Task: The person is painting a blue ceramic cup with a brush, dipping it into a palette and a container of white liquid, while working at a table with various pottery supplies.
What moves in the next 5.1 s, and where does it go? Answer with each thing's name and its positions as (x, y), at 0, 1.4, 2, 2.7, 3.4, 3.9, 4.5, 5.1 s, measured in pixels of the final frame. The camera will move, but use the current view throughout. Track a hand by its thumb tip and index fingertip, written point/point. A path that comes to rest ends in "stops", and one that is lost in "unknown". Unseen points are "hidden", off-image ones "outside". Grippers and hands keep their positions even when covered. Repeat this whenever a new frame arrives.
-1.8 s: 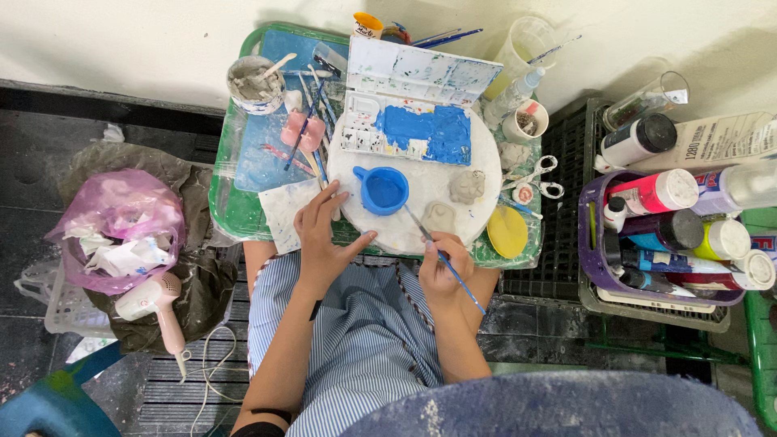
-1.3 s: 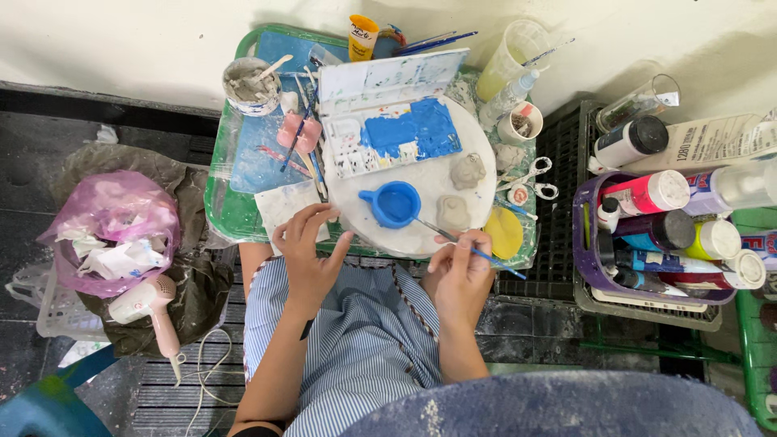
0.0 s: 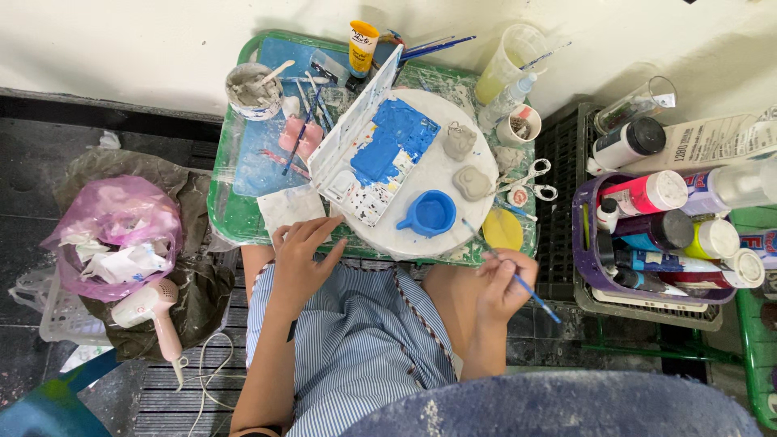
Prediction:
thin blue paintbrush: (515, 274) (298, 148) (298, 125) (296, 98) (327, 139) stops
round white turntable: (413, 174) (437, 165) stops
white folding paint palette: (370, 146) (407, 109) stops
white jar with dark label: (624, 144) (624, 144) (624, 144) (624, 144) (624, 144) (624, 144) (653, 132) (656, 212)
black screw lid: (647, 136) (647, 136) (647, 136) (647, 136) (647, 136) (647, 136) (672, 128) (682, 201)
left hand: (344, 243)/(338, 219) (306, 180)/(305, 170) (300, 169)/(297, 154) (298, 148)/(296, 138) (480, 201)/(488, 172) (623, 160)/(624, 130) (660, 150)/(676, 111) (696, 227)/(736, 161)
right hand: (507, 260)/(505, 255) (393, 37)/(407, 20) (492, 160)/(506, 145) (497, 217)/(506, 210) (548, 242)/(556, 237) (642, 258)/(645, 250) (643, 257)/(650, 247) (608, 227)/(679, 195)

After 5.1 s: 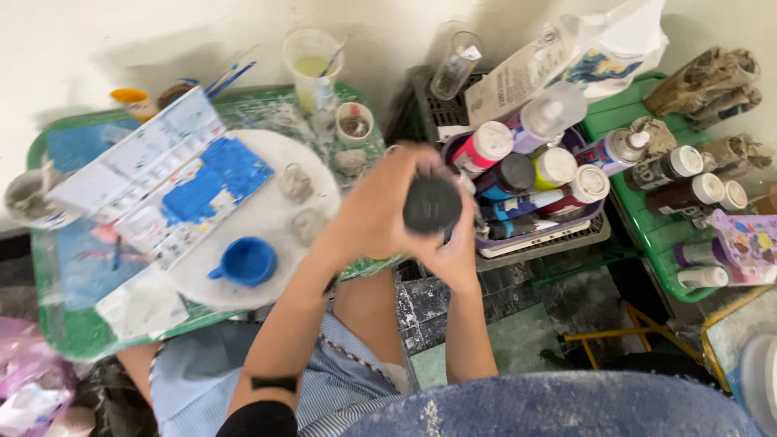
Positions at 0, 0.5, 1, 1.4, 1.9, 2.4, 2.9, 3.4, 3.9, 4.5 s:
white folding paint palette: (166, 182) (166, 182) (166, 182) (166, 182) (166, 182) (166, 182) (166, 182) (166, 182) (143, 214) (100, 239)
white jar with dark label: (430, 216) (282, 346) (258, 368) (186, 399) (113, 419) (122, 404) (136, 412) (121, 414) (186, 418) (201, 416)
black screw lid: (431, 205) (266, 347) (244, 366) (195, 381) (133, 392) (150, 363) (146, 376) (170, 378) (197, 379) (216, 381)
left hand: (439, 235)/(435, 163) (291, 364)/(265, 316) (253, 404)/(205, 342) (211, 425)/(165, 366) outside/(85, 403) outside/(58, 418) outside/(114, 428) (77, 428)/(78, 401) (56, 259)/(45, 234) (4, 262)/(4, 246)
right hand: (402, 244)/(450, 186) (277, 361)/(273, 310) (256, 384)/(264, 324) (201, 414)/(204, 339) (124, 401)/(129, 363) (146, 351)/(140, 348) (140, 360)/(138, 365) (146, 347)/(128, 364) (202, 354)/(180, 369) (217, 363)/(199, 372)

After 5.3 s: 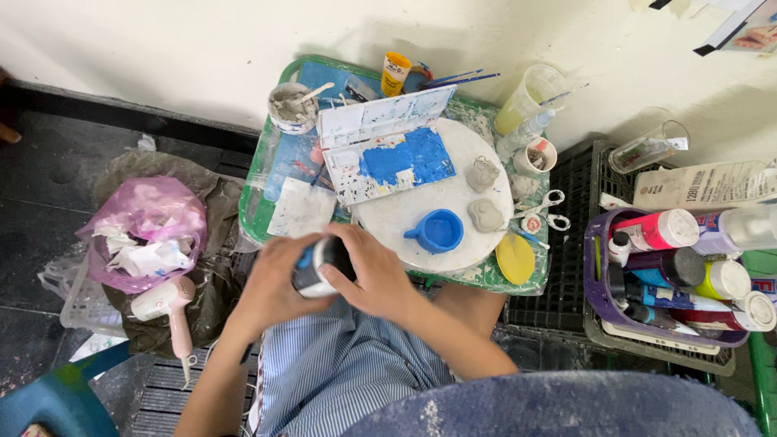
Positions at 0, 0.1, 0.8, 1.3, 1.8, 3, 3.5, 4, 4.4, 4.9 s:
white folding paint palette: (387, 147) (387, 147) (390, 119) (401, 97) (389, 95) (403, 118) (398, 122) (397, 127) (393, 129) (403, 125)
white jar with dark label: (318, 271) (295, 244) (278, 200) stops
black screw lid: (334, 259) (305, 228) (273, 188) stops
left hand: (328, 299)/(320, 237) (311, 269)/(280, 213) (290, 215)/(240, 195) (317, 172)/(295, 141) (309, 127)/(316, 97) (338, 117)/(347, 98) (329, 108)/(339, 95) (321, 108)/(346, 103) (332, 143)/(325, 122) (309, 206)/(252, 182)
right hand: (324, 267)/(329, 228) (335, 243)/(333, 190) (438, 83)/(429, 68) (471, 119)/(464, 109) (445, 146)/(442, 145) (424, 158)/(436, 179) (431, 173)/(432, 169) (430, 174)/(432, 169) (430, 173)/(431, 167) (298, 207)/(304, 168)

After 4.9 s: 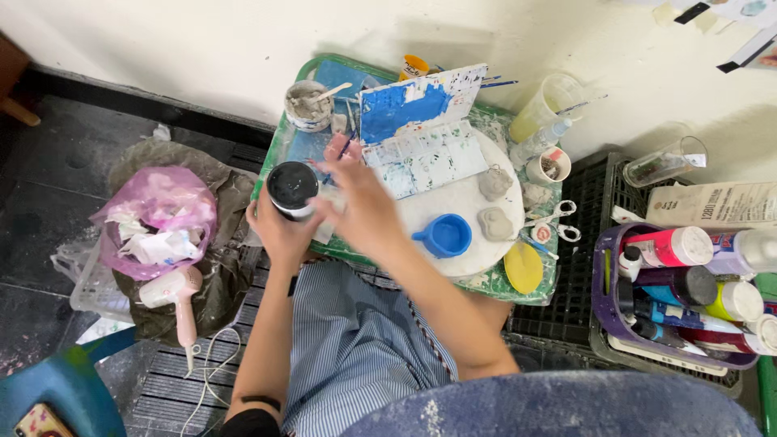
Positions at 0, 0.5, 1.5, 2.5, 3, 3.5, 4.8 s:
white jar with dark label: (294, 197) (299, 225) (253, 243) (365, 245) (358, 244) (365, 251) (351, 242)
black screw lid: (293, 185) (300, 216) (311, 205) stops
white inner jar seal: hidden hidden (244, 235) (364, 244) (357, 243) (369, 251) (365, 249)
blue and white brush-like tool: (540, 249) (540, 249) (540, 249) (550, 244) (576, 248) (494, 243) (394, 244)
left hand: (323, 203)/(268, 177) (315, 213)/(300, 185) (280, 256)/(263, 224) (392, 262)/(374, 217) (389, 260)/(366, 218) (379, 258)/(363, 220) (365, 249)/(351, 217)
right hand: (315, 205)/(323, 167) (279, 219)/(292, 188) (324, 185)/(322, 175) (572, 255)/(576, 249) (607, 281)/(609, 275) (536, 268)/(534, 263) (384, 239)/(382, 227)

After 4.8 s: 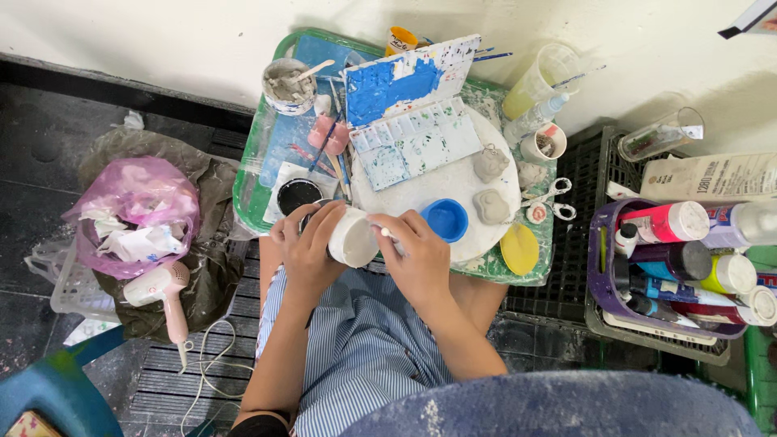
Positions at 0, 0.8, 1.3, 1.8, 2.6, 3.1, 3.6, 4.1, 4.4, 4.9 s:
white jar with dark label: (342, 234) (343, 239) (343, 239) (343, 240) (294, 235) (223, 224) (225, 222) (226, 222) (225, 222) (217, 214)
white inner jar seal: (357, 240) (358, 243) (357, 245) (359, 246) (316, 240) (271, 201) (273, 203) (264, 187) stops
blue and white brush-like tool: (387, 234) (368, 240) hidden hidden (415, 235) (354, 202) (367, 223) (371, 227) (372, 229) (340, 208)
left hand: (357, 240)/(341, 208) (354, 247)/(346, 211) (353, 249)/(347, 212) (355, 255)/(349, 214) (309, 258)/(286, 206) (259, 234)/(210, 203) (259, 235)/(213, 202) (261, 235)/(215, 202) (261, 235)/(213, 201) (257, 219)/(203, 194)
right hand: (377, 230)/(374, 217) (371, 240)/(364, 226) (377, 240)/(365, 227) (376, 253)/(363, 244) (349, 245)/(345, 231) (311, 195)/(313, 183) (309, 220)/(305, 212) (318, 218)/(303, 197) (318, 223)/(305, 199) (345, 205)/(335, 198)

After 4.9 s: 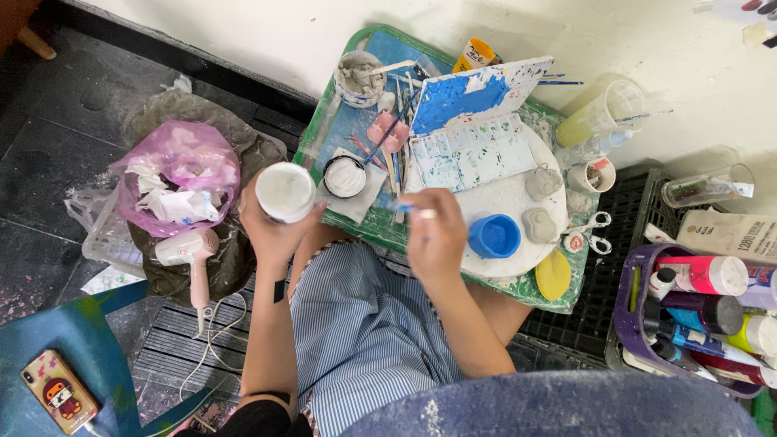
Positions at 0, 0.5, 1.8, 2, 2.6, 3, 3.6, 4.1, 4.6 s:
blue and white brush-like tool: (412, 210) (374, 177) (360, 183) (367, 173) (365, 159) (366, 156) (379, 168) (366, 179) (371, 176)
right hand: (419, 207)/(410, 199) (379, 172)/(377, 170) (364, 178)/(364, 175) (377, 165)/(371, 165) (375, 156)/(371, 152) (377, 154)/(373, 148) (387, 164)/(385, 161) (370, 171)/(369, 170) (377, 170)/(377, 167)

